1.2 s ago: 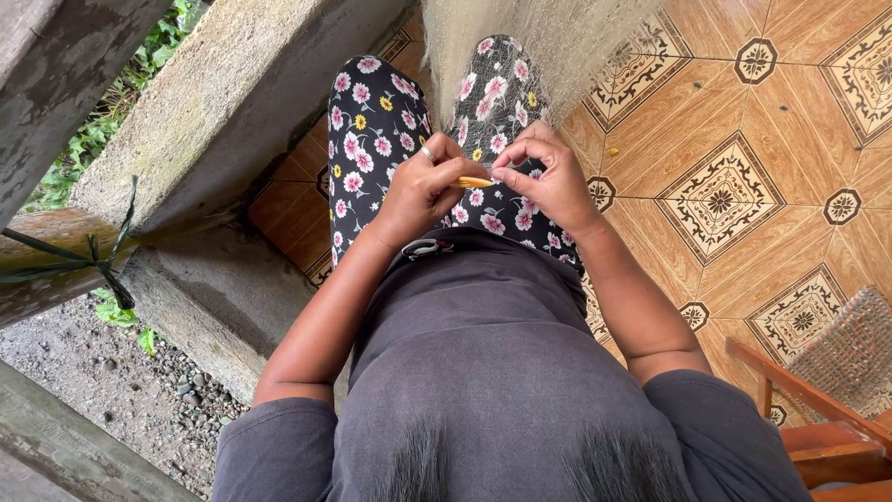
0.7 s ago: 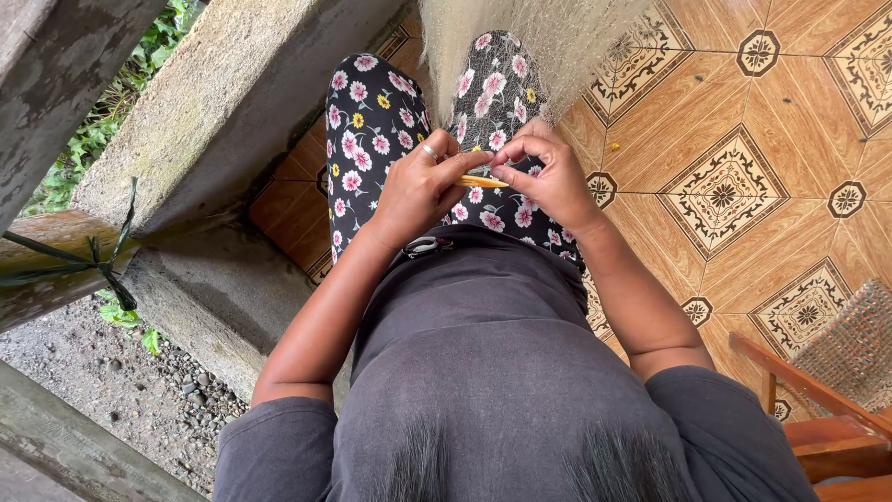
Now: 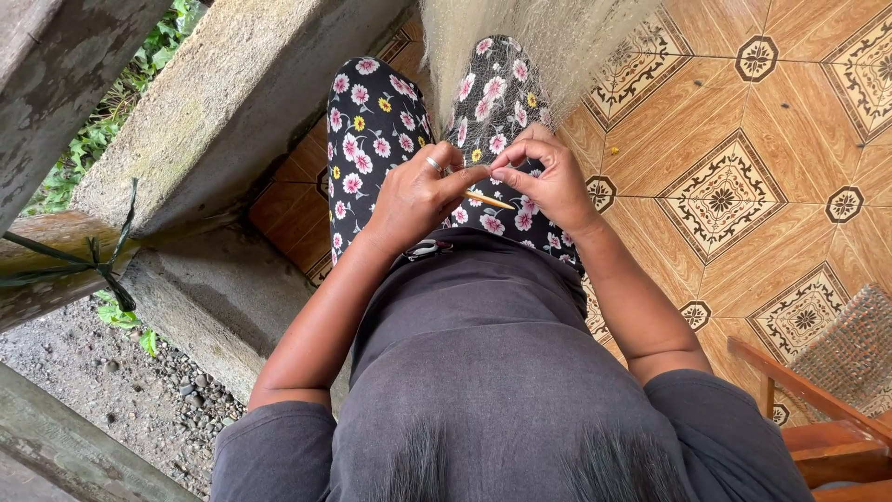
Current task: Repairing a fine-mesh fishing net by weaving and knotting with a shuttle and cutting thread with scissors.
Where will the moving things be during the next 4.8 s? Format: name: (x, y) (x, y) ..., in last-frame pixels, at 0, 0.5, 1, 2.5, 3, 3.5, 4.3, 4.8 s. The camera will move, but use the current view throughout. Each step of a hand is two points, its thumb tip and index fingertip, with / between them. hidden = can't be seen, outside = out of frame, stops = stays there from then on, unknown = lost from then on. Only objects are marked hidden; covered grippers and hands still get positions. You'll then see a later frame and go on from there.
yellow netting shuttle: (472, 195) (473, 195) (471, 194) (460, 177) (401, 136) (461, 177) (468, 173) (502, 166)
left hand: (466, 185)/(481, 172) (466, 183)/(477, 178) (463, 182)/(474, 181) (454, 175)/(471, 173) (429, 138)/(440, 117) (445, 187)/(449, 177) (443, 181)/(456, 173) (473, 173)/(493, 164)

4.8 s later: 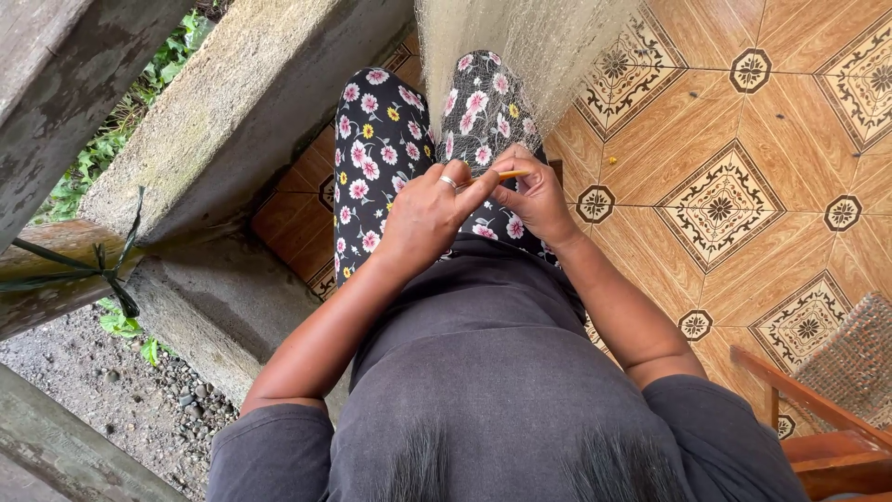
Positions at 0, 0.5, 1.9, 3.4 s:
yellow netting shuttle: (499, 176) (487, 185) (445, 218) (441, 166)
left hand: (471, 182)/(491, 174) (497, 190)/(508, 190) (455, 208)/(462, 209) (423, 173)/(438, 160)

